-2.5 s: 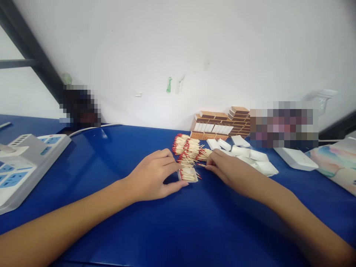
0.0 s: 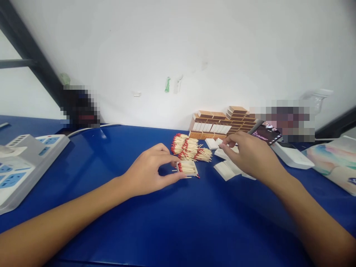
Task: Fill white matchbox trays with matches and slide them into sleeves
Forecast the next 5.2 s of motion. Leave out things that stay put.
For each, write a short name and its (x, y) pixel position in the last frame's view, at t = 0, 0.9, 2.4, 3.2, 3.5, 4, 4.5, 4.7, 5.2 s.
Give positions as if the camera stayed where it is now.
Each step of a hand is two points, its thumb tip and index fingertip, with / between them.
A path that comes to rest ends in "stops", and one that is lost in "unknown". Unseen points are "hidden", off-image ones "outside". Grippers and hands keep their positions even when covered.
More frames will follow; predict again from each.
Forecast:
white matchbox tray full of matches: (187, 168) (189, 171) (181, 152) (181, 152) (180, 152) hidden hidden hidden hidden
orange matchbox sleeve: (238, 108) (252, 111) (197, 142) (195, 147) (193, 148) (179, 158) (182, 153) (181, 150) (180, 149)
left hand: (185, 177)/(182, 165) (185, 180)/(184, 165) (178, 160)/(174, 149) (178, 161)/(174, 148) (178, 160)/(175, 149) (184, 178)/(178, 150) (182, 170)/(177, 147) (180, 165)/(174, 148) (178, 163)/(174, 147)
right hand: (222, 144)/(224, 147) (255, 107)/(253, 114) (192, 148)/(199, 145) (200, 142)/(197, 143) (200, 143)/(195, 141) (186, 167)/(176, 151) (188, 162)/(181, 146) stops

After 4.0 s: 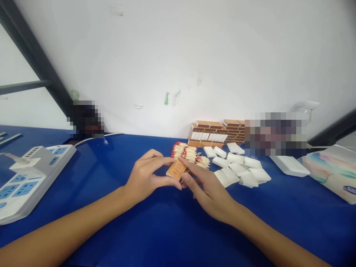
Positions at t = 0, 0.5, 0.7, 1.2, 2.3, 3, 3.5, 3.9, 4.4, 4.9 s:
orange matchbox sleeve: (176, 170) (179, 165) stops
left hand: (182, 187)/(177, 161) (181, 179)/(176, 157) (179, 174)/(173, 158) stops
right hand: (184, 176)/(176, 161) (186, 171)/(180, 156) stops

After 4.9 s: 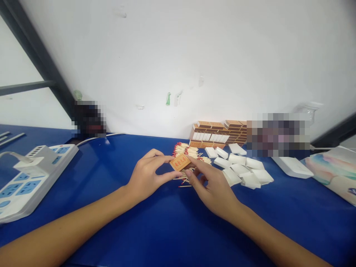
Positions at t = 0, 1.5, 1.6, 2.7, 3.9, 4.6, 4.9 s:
orange matchbox sleeve: (180, 162) (180, 162) (180, 162) (180, 163) (180, 163) (166, 137) (163, 136)
left hand: (181, 175)/(177, 159) (181, 175)/(176, 159) (181, 176)/(177, 159) (181, 175)/(176, 159) (181, 175)/(175, 158) (164, 141)/(165, 134) (164, 145)/(166, 140)
right hand: (188, 171)/(184, 158) (188, 171)/(183, 158) (188, 172)/(183, 158) (188, 172)/(184, 158) (188, 172)/(184, 157) (199, 160)/(196, 156) (214, 152)/(212, 152)

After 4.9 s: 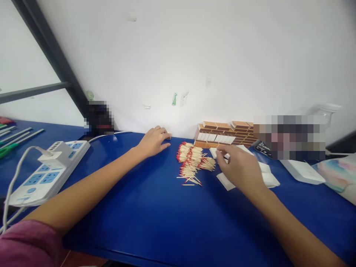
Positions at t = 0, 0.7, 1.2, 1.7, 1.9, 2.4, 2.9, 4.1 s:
white matchbox tray: (214, 153) (216, 148) (178, 184) (176, 189) (176, 189) (181, 198) stops
left hand: (169, 144)/(171, 139) (174, 170)/(173, 165) (184, 194)/(180, 178) (182, 201)/(175, 187) (182, 201)/(173, 188) (183, 197)/(176, 188) (174, 192)/(177, 191) (173, 207)/(177, 195)
right hand: (219, 153)/(216, 153) (222, 152)/(222, 156) (189, 192)/(185, 195) (187, 199)/(183, 202) (188, 198)/(181, 188) (195, 203)/(185, 200) (188, 193)/(180, 186) (199, 181)/(201, 185)

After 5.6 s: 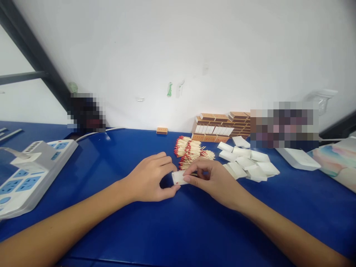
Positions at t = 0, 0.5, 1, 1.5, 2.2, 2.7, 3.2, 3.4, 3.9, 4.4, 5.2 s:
white matchbox tray: (180, 178) (182, 178) (183, 182) (184, 185) (184, 186) (185, 186) (184, 187) (184, 186) (184, 188) (186, 190) (185, 177)
red-tipped matchstick: (188, 174) (182, 180) (183, 188) (183, 188) (183, 188) (183, 188) (183, 188) (183, 188) (183, 188) (183, 188) hidden
left hand: (179, 186)/(176, 177) (179, 185)/(178, 177) (180, 190)/(179, 180) (180, 192)/(179, 182) (180, 193)/(180, 182) (181, 194)/(180, 184) (180, 193)/(180, 183) (181, 194)/(180, 184) (180, 195)/(180, 185) (183, 200)/(179, 185) (182, 185)/(183, 172)
right hand: (185, 177)/(185, 178) (192, 173)/(191, 177) (275, 131)/(295, 135) (276, 135)/(292, 137) (290, 128)/(297, 136) (285, 131)/(292, 136) (279, 135)/(294, 137) (284, 129)/(297, 130) (198, 171)/(201, 172) (201, 168)/(204, 173) (204, 160)/(205, 165)

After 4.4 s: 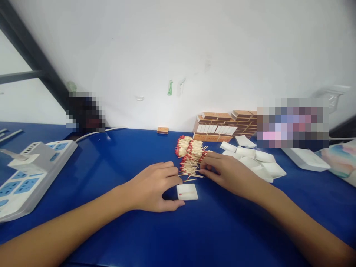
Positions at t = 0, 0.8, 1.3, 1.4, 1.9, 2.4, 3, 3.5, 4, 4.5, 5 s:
white matchbox tray: (187, 192) (186, 179) (186, 176) (186, 174) (185, 171) (186, 176) (189, 182) (189, 184) (189, 186) (189, 185) (187, 173)
red-tipped matchstick: hidden (198, 162) (197, 160) (197, 158) (195, 162) (192, 171) (188, 183) hidden hidden hidden hidden
left hand: (184, 203)/(181, 187) (183, 187)/(184, 174) (183, 184)/(182, 173) (183, 182)/(181, 171) (182, 179)/(181, 170) (183, 183)/(181, 171) (188, 189)/(186, 177) (188, 191)/(186, 179) (188, 195)/(187, 182) (189, 192)/(187, 180) (185, 181)/(186, 169)
right hand: (203, 169)/(206, 174) (206, 161)/(208, 166) (206, 160)/(203, 157) (207, 158)/(204, 154) (201, 162)/(200, 159) (199, 173)/(191, 168) (191, 182)/(185, 175) (191, 183)/(185, 176) (191, 187)/(183, 175) (195, 184)/(185, 174) (199, 170)/(196, 172)

